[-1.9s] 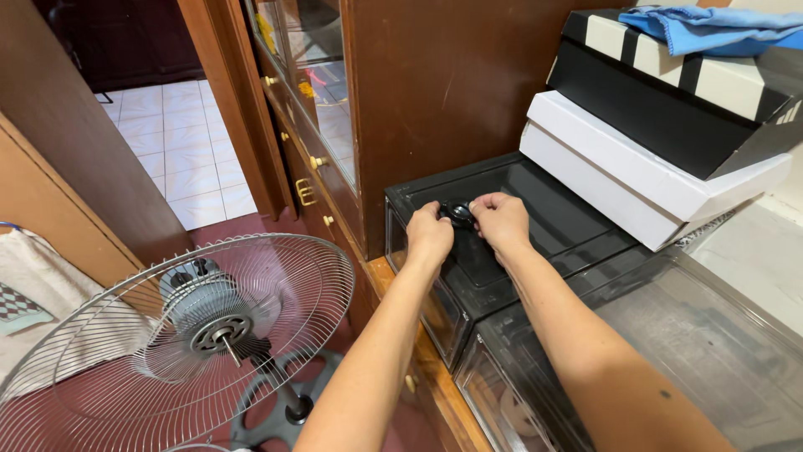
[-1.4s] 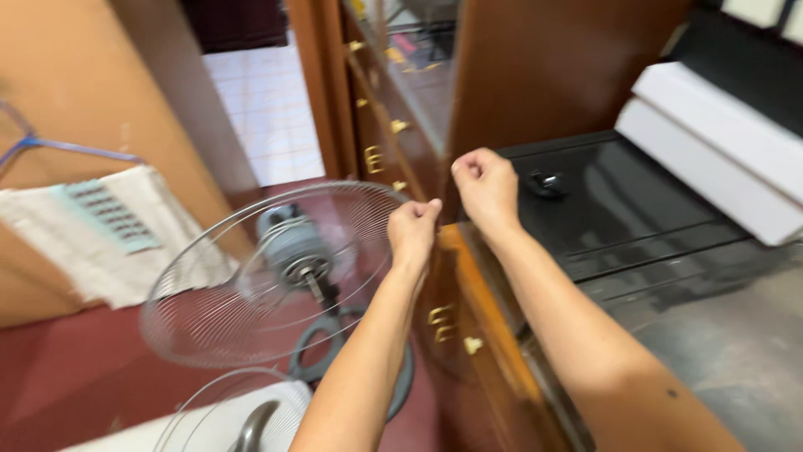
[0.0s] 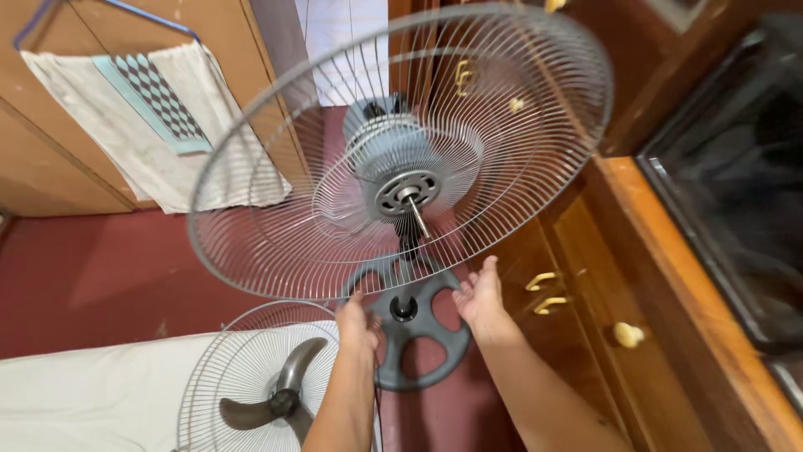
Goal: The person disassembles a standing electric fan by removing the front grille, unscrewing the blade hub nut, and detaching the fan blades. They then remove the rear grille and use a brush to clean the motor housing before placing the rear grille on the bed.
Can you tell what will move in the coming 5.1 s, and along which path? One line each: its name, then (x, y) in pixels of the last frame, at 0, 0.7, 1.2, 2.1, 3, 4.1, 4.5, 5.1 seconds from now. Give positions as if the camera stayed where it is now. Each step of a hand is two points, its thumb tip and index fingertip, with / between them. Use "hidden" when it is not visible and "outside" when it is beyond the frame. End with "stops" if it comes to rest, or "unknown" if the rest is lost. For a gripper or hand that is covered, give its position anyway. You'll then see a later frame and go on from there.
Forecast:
gray wire rear fan grille: (406, 186) (411, 192) (419, 214) (379, 264) (218, 390) (280, 418) (271, 420) (271, 420)
left hand: (359, 292)/(355, 293) (343, 296)/(333, 282) (346, 324)/(338, 310) (324, 390)/(316, 371) outside outside outside (359, 313)/(373, 310)
right hand: (496, 257)/(484, 271) (501, 256)/(483, 255) (520, 284)/(500, 284) (498, 341)/(494, 336) (358, 382)/(357, 373) (380, 422)/(388, 412) (359, 417)/(363, 410) (443, 298)/(435, 303)

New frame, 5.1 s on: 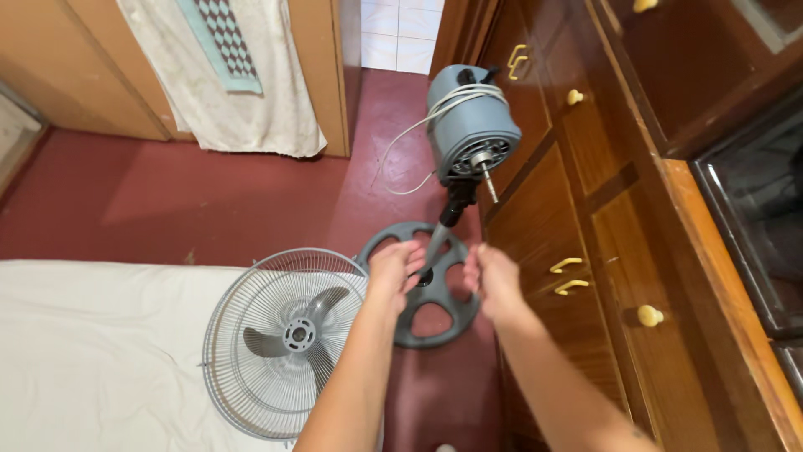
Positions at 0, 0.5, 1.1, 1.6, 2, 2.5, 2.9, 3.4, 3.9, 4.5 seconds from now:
left hand: (408, 245)/(418, 245) (466, 175)/(474, 182) (473, 167)/(476, 175) (642, 84)/(655, 107) outside outside outside outside outside outside
right hand: (482, 245)/(473, 249) (471, 193)/(473, 200) (498, 183)/(498, 188) (699, 97)/(698, 104) outside unknown

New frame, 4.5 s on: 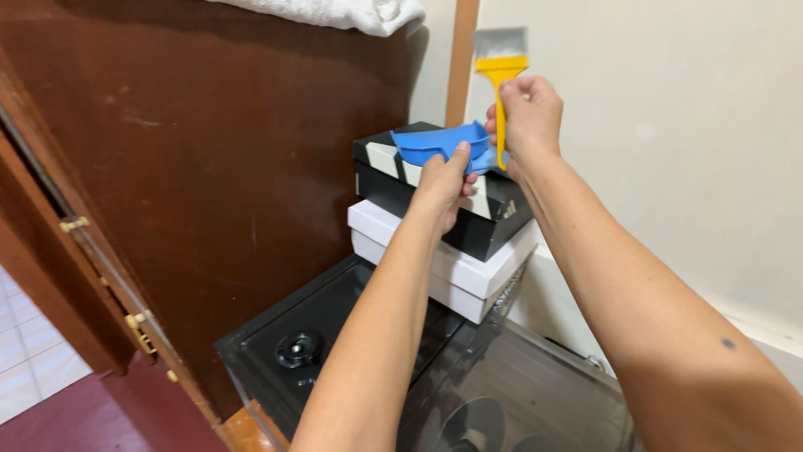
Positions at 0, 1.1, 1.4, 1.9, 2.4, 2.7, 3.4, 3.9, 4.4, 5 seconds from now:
yellow cleaning brush: (501, 78) outside outside outside outside outside outside outside outside outside
left hand: (466, 142)/(469, 161) outside outside outside outside outside outside outside outside outside
right hand: (504, 84)/(504, 88) outside outside outside outside outside outside outside outside outside

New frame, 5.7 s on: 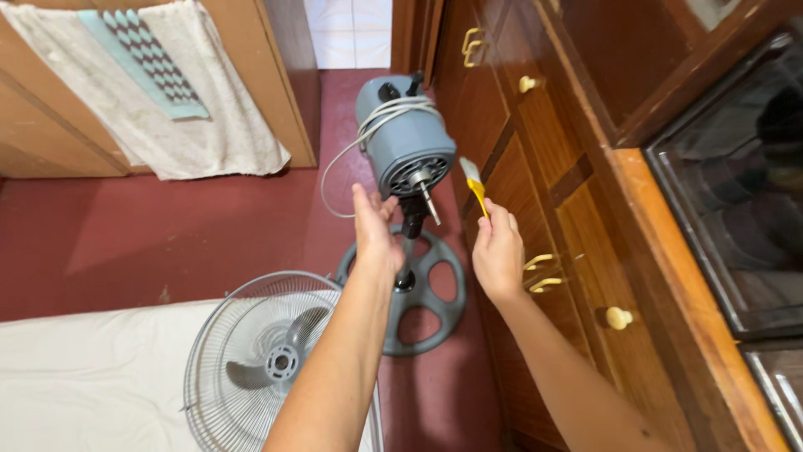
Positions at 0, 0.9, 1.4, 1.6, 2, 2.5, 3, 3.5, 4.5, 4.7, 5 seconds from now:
yellow cleaning brush: (476, 187) (394, 217) (406, 160) (431, 145) outside hidden hidden hidden hidden hidden hidden
left hand: (358, 188)/(378, 194) (356, 196)/(378, 203) (351, 177)/(366, 189) (372, 147)/(395, 156) outside outside outside outside outside outside outside
right hand: (483, 216)/(486, 197) (407, 237)/(398, 232) (419, 195)/(407, 182) (437, 180)/(425, 165) (686, 34)/(688, 10) unknown

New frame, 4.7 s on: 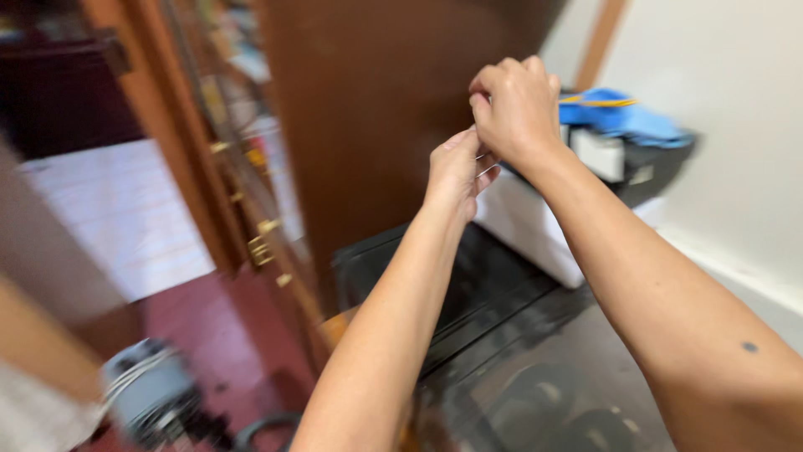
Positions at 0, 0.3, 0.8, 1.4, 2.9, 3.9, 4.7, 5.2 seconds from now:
left hand: (478, 128)/(489, 132) (317, 230)/(321, 235) outside outside outside outside outside outside
right hand: (479, 97)/(478, 96) (293, 214)/(297, 213) outside outside outside outside outside outside

